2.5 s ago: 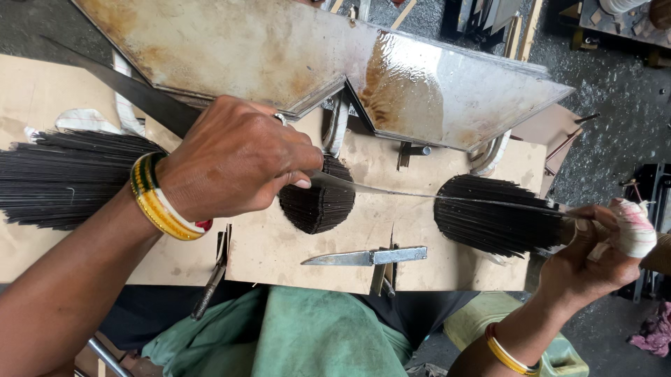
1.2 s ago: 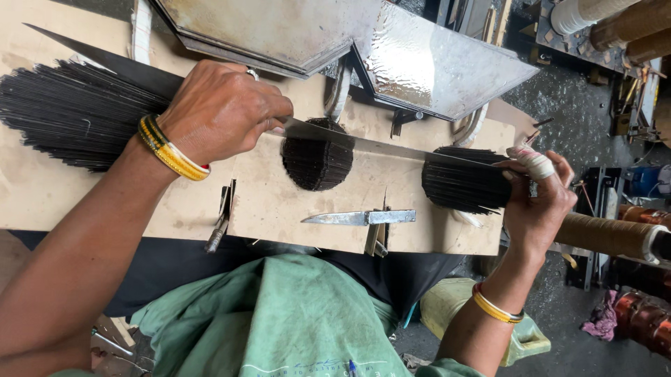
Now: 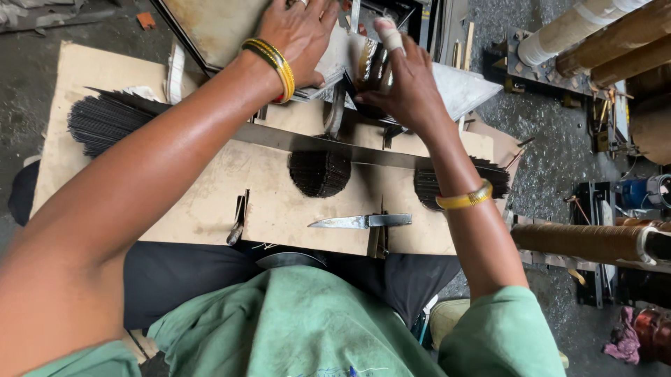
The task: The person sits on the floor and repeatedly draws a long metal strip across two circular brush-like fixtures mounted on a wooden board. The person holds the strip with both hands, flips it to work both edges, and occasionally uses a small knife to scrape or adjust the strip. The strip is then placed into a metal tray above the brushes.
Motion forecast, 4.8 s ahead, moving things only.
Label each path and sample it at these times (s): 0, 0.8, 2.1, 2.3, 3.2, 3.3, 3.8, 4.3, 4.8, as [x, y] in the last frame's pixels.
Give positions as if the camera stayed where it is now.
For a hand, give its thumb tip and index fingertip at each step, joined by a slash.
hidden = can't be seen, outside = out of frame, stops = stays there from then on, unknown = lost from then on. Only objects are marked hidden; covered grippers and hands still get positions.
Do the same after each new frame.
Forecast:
long notched metal strip: [341, 47] [341, 31] [298, 152] [300, 151] [279, 153] [273, 152] [277, 153] [273, 158] [279, 160]
left hand: [319, 82]/[333, 2] [336, 78]/outside [115, 133]/[97, 119] [117, 131]/[96, 118] [116, 139]/[102, 125] stops
right hand: [359, 100]/[381, 19] [361, 83]/outside [385, 186]/[388, 155] [382, 182]/[386, 153] [351, 180]/[352, 138] [345, 178]/[344, 135] [349, 178]/[351, 139] [336, 177]/[340, 147] [343, 179]/[349, 154]

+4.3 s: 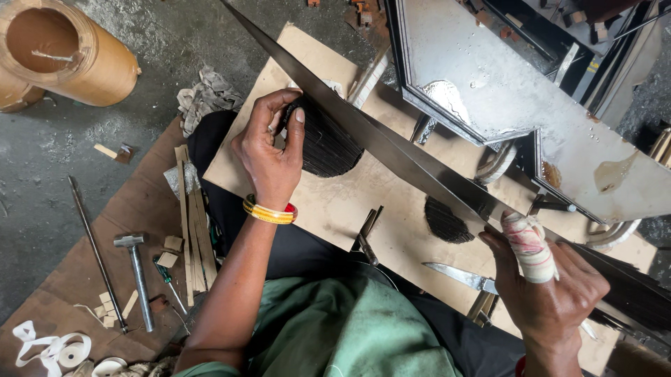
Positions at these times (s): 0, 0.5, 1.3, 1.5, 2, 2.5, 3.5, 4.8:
long notched metal strip: [438, 191] [437, 192] [456, 191] [451, 180] [475, 182] [467, 184] [461, 182] [469, 185]
left hand: [298, 109]/[293, 94] [298, 108]/[292, 93] [298, 106]/[281, 83] [307, 88]/[276, 49] [272, 82]/[273, 73] [244, 81]/[251, 85] [264, 92]/[265, 100] [265, 96]/[269, 95]
right hand: [482, 231]/[514, 211] [484, 234]/[514, 218] [486, 226]/[515, 202] [491, 217]/[524, 181] [531, 217]/[571, 189] [555, 220]/[592, 210] [551, 221]/[583, 214] [558, 224]/[600, 216]

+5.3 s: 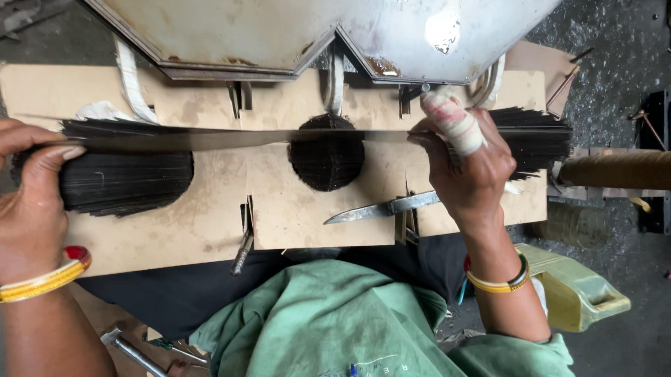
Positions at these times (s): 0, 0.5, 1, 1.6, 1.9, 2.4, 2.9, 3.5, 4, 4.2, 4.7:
small metal knife: [386, 207] [386, 207] [381, 201] [429, 168] [420, 155] [420, 150] [420, 146] [419, 140] [412, 164] [415, 155] [417, 150]
long notched metal strip: [320, 135] [318, 132] [328, 121] [337, 117] [337, 115] [330, 116] [328, 120] stops
left hand: [61, 166]/[61, 165] [69, 155]/[53, 142] [295, 123]/[289, 115] [299, 121]/[291, 114] [301, 115]/[294, 108] [298, 116]/[291, 109] [298, 122]/[291, 111] [296, 120]/[292, 107] [293, 120]/[287, 110] stops
right hand: [410, 121]/[428, 95] [412, 115]/[432, 84] [405, 192]/[405, 169] [448, 179]/[458, 152] [440, 161]/[449, 134] [441, 154]/[450, 130] [446, 146]/[448, 127] [456, 137]/[440, 121] [422, 174]/[410, 158] [442, 165]/[431, 154] [451, 146]/[438, 135]

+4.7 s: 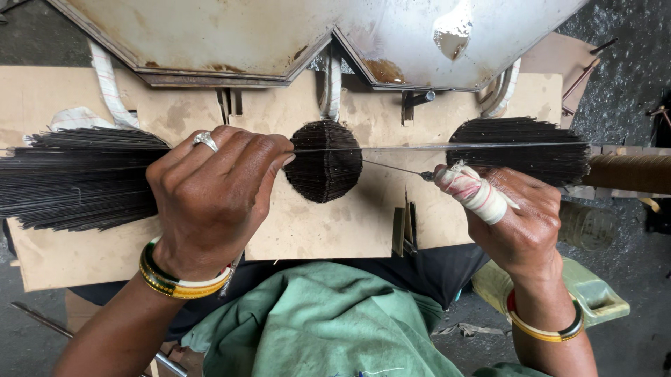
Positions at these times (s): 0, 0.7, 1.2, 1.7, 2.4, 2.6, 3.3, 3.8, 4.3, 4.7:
small metal knife: [421, 175] [420, 169] [396, 197] [397, 199] [399, 198] [400, 198] [411, 192] [359, 223] [347, 220] [347, 220]
long notched metal strip: [321, 150] [321, 152] [321, 150] [319, 152] [320, 151] [321, 150] [321, 154] [310, 156] [296, 150] [293, 150]
left hand: [286, 148]/[280, 142] [285, 150]/[279, 142] [286, 153]/[281, 146] [282, 155]/[275, 147] [282, 149]/[281, 143] [278, 148]/[281, 144] [272, 144]/[282, 145] [267, 151]/[260, 132] [152, 156]/[153, 83] [176, 157]/[175, 77]
right hand: [458, 174]/[445, 168] [461, 170]/[432, 162] [407, 229]/[397, 217] [401, 228]/[397, 213] [402, 224]/[400, 211] [405, 224]/[401, 211] [444, 215]/[428, 197] [392, 226]/[384, 210] [424, 155]/[455, 79] [438, 145]/[444, 104]

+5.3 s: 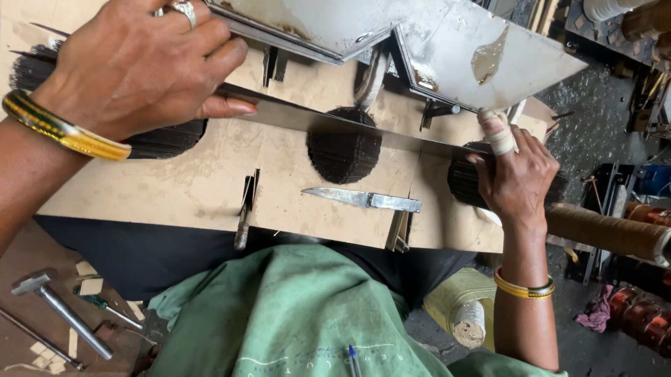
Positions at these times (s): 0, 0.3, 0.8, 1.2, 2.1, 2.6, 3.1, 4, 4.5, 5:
long notched metal strip: [342, 126] [340, 127] [355, 137] [333, 140] [340, 132] [342, 134] [356, 126] [365, 129] stops
long notched metal strip: [403, 8] [403, 8] [403, 8] [403, 8] [403, 8] [403, 8] [403, 8] [403, 8] outside outside
left hand: [238, 114]/[220, 51] [231, 120]/[244, 60] [238, 115]/[222, 80] [231, 119]/[226, 104] [219, 112]/[215, 86] [214, 107]/[204, 94] [235, 116]/[212, 84] [365, 54]/outside [365, 43]/outside [412, 68]/outside
right hand: [459, 151]/[483, 116] [464, 161]/[493, 115] [470, 162]/[494, 123] [472, 168]/[500, 136] [496, 168]/[513, 121] [497, 159]/[516, 130] [489, 153]/[516, 123] [441, 78]/[477, 3] [399, 56]/outside [435, 57]/outside

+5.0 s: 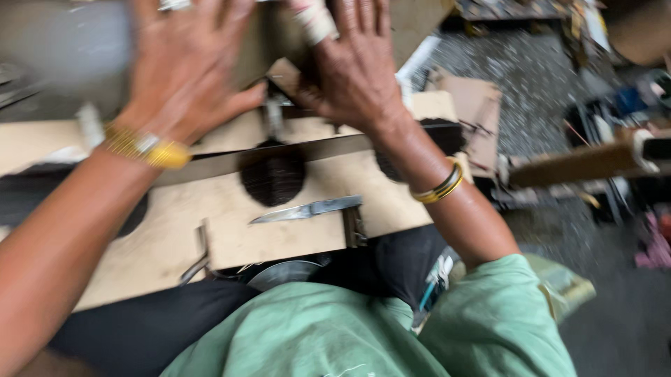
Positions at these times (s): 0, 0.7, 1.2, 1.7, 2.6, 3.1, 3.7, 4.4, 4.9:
long notched metal strip: [278, 26] [290, 147] [293, 151] [291, 155] [303, 136] [305, 132] [313, 121] [308, 140] [310, 141]
left hand: [270, 92]/outside [275, 160]/[265, 140] [260, 174]/[276, 143] [265, 195]/[272, 162] [276, 180]/[291, 127] [289, 169]/[299, 116] [298, 146]/[301, 105] [297, 151]/[307, 109] [307, 152]/[311, 106]
right hand: [295, 77]/[307, 3] [489, 105]/[491, 79] [492, 107]/[505, 85] [494, 105]/[507, 88] [505, 97]/[515, 63] [505, 95]/[513, 62] [504, 87]/[508, 49] [477, 137]/[532, 120] [452, 142]/[499, 127]

